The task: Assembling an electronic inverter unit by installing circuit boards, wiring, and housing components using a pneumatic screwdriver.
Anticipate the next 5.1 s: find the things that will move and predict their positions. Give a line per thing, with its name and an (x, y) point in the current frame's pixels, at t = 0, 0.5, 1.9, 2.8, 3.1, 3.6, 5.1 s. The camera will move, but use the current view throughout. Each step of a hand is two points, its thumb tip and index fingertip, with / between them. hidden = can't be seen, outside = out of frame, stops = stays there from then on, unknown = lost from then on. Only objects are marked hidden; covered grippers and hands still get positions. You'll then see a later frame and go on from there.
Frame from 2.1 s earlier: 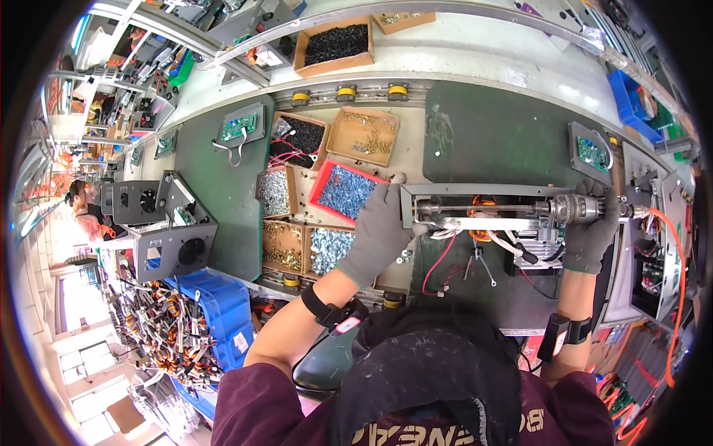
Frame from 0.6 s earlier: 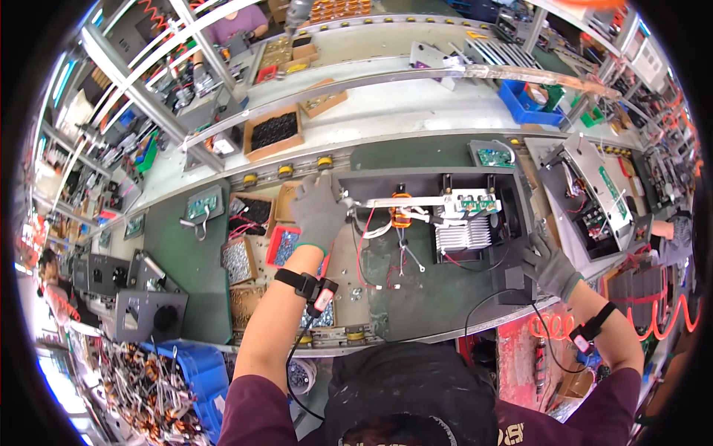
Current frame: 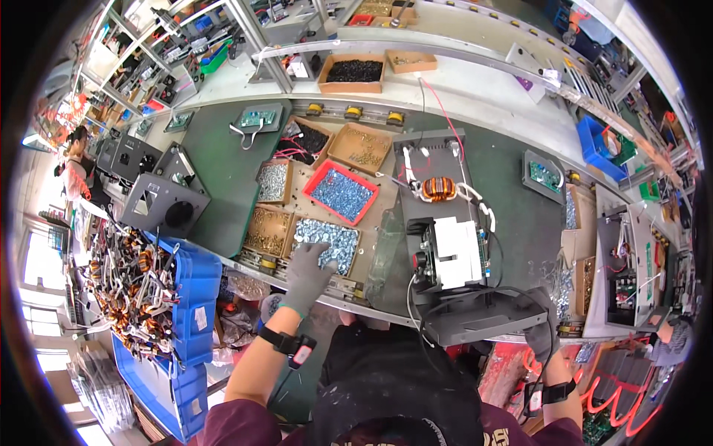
silver metal panel with green circuit board: hidden hidden hidden hidden outside outside (212, 153)
left hand: (335, 263)/(326, 244) (365, 297)/(362, 274) (381, 191)/(386, 183) outside outside outside (147, 218)/(168, 176)
right hand: (514, 320)/(521, 301) (437, 345)/(429, 296) (540, 247)/(535, 236) (327, 353)/(323, 345) (304, 336)/(301, 328) (234, 411)/(233, 406) outside

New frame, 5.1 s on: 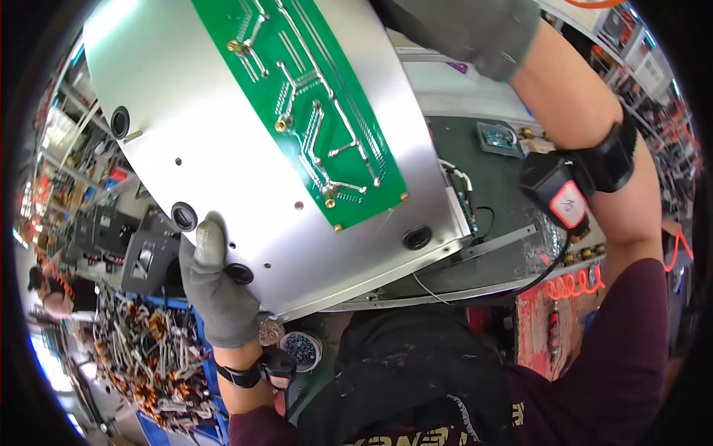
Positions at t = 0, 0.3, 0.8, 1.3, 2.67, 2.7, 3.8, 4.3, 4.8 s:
silver metal panel with green circuit board: (278, 145) (333, 119) (393, 80) (411, 128) (444, 169) (442, 170) (448, 178) stops
black cable with white connector: (490, 220) (490, 220) (501, 174) (482, 191) (517, 210) (514, 206) (512, 216) stops
left hand: (202, 227)/(210, 189) (295, 164)/(288, 154) (371, 118)/(355, 114) (381, 155)/(382, 158) (427, 204)/(417, 190) (426, 205)/(416, 190) (444, 224)/(419, 235) (444, 232)/(427, 244) (347, 253)/(342, 250)
right hand: outside/(323, 3) (510, 196)/(510, 198) (503, 173)/(492, 173) (491, 184)/(483, 193) (546, 183)/(543, 182) (542, 182)/(539, 179) (484, 184)/(476, 180) (492, 195)/(484, 191) (499, 201)/(489, 187)

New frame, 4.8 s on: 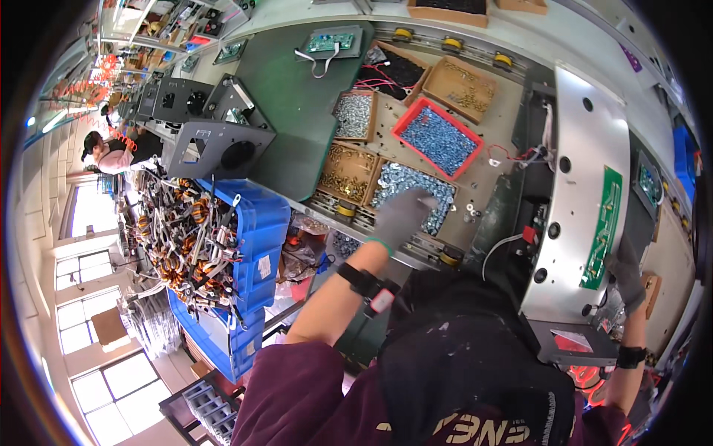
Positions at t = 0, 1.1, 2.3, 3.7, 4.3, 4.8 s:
silver metal panel with green circuit board: (582, 201) (585, 202) (571, 205) (556, 189) stops
slim red and silver pneumatic screwdriver: hidden hidden hidden (631, 329) (617, 292) (615, 290)
left hand: (429, 206)/(426, 196) (338, 183)/(339, 177) (574, 274)/(572, 278) (589, 233)/(577, 246) (576, 215)/(570, 232) (573, 212)/(567, 234)
right hand: (606, 260)/(608, 230) (607, 262)/(608, 235) (601, 258)/(603, 230) (627, 346)/(632, 317) (609, 311)/(619, 287) (608, 309)/(627, 280)

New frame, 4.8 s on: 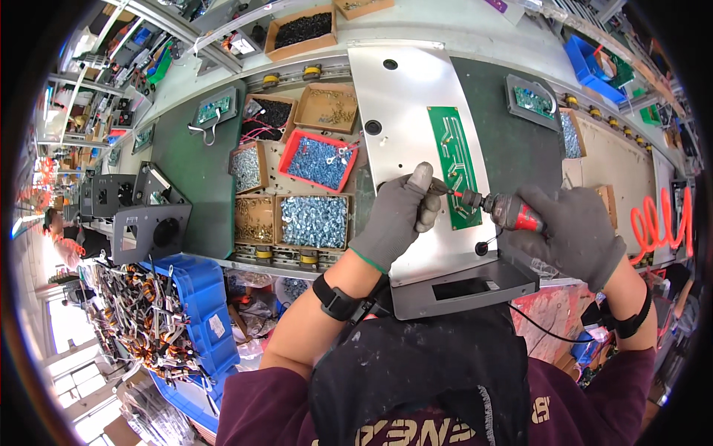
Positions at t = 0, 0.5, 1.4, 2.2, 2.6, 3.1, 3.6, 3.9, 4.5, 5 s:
dark gray inverter chassis: (457, 288) (457, 288) (457, 288) (457, 288) (457, 288) (457, 288) (457, 288) (457, 288) (448, 278) (434, 282)
silver metal panel with green circuit board: (421, 156) (421, 156) (413, 166) (403, 164) (410, 165) (405, 166) (396, 164) (397, 162) (383, 160) (385, 163)
slim red and silver pneumatic screwdriver: (518, 215) (511, 214) (493, 142) (473, 153) (493, 154) (532, 181) (545, 351) (562, 251) (470, 124) (492, 151)
left hand: (426, 165)/(441, 190) (426, 166)/(446, 182) (396, 224)/(363, 222) (374, 223)/(357, 232) (377, 251)/(362, 238) (376, 242)/(365, 234) (375, 234)/(373, 227) (369, 237)/(365, 224) (360, 241)/(362, 238) (360, 241)/(353, 236)
right hand: (520, 238)/(529, 199) (512, 241)/(519, 202) (491, 145)/(483, 149) (470, 164)/(468, 165) (487, 170)/(480, 172) (528, 182)/(511, 182) (532, 355)/(525, 333) (552, 247)/(539, 238) (467, 134)/(462, 141) (488, 152)/(480, 159)

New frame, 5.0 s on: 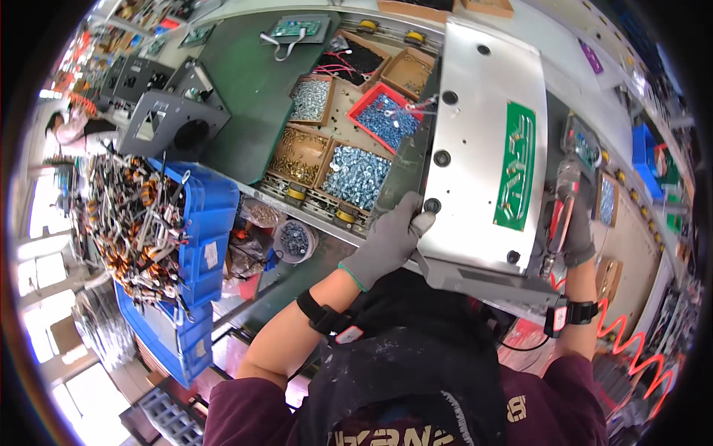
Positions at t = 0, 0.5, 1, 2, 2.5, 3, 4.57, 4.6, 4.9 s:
dark gray inverter chassis: (479, 284) (490, 264) (493, 269) (496, 276) stops
silver metal panel with green circuit board: (488, 156) (496, 170) (505, 157) (510, 162) stops
slim red and silver pneumatic screwdriver: (566, 190) (469, 380) (415, 322) (395, 343) (393, 357) (486, 340) (505, 364) stops
left hand: (433, 218)/(422, 211) (424, 208)/(422, 196) (437, 203)/(436, 192) (393, 249)/(400, 251) (415, 282)/(409, 286) (526, 229)/(519, 213) (430, 182)/(426, 165) (427, 190)/(422, 185) (455, 201)/(453, 195)
right hand: (564, 189)/(552, 191) (454, 393)/(463, 368) (387, 338)/(415, 310) (366, 358)/(402, 330) (366, 371)/(394, 344) (471, 350)/(476, 331) (499, 360)/(508, 357) (501, 360)/(509, 357) (519, 361)/(525, 358)

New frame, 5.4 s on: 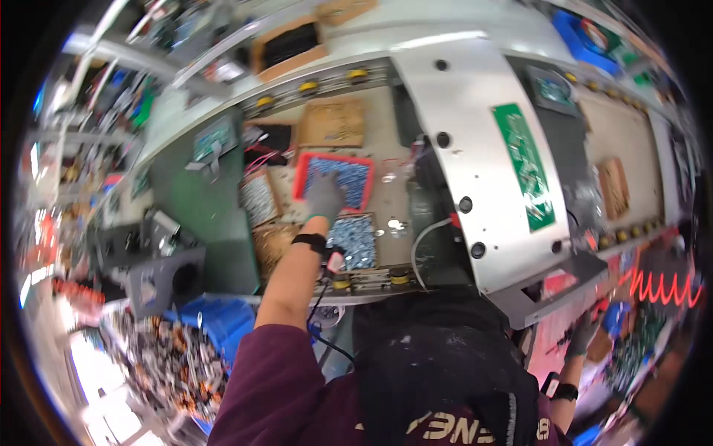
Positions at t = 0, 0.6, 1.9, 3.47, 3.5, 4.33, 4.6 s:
large red pneumatic screwdriver: hidden hidden (629, 251) (590, 167) (601, 180) (623, 245) (625, 251)
left hand: (344, 188)/(334, 173) (336, 175)/(340, 175) (502, 188)/(495, 239) (460, 182)/(477, 198) (463, 177)/(485, 201) (486, 182)/(522, 215) (493, 186)/(533, 227)

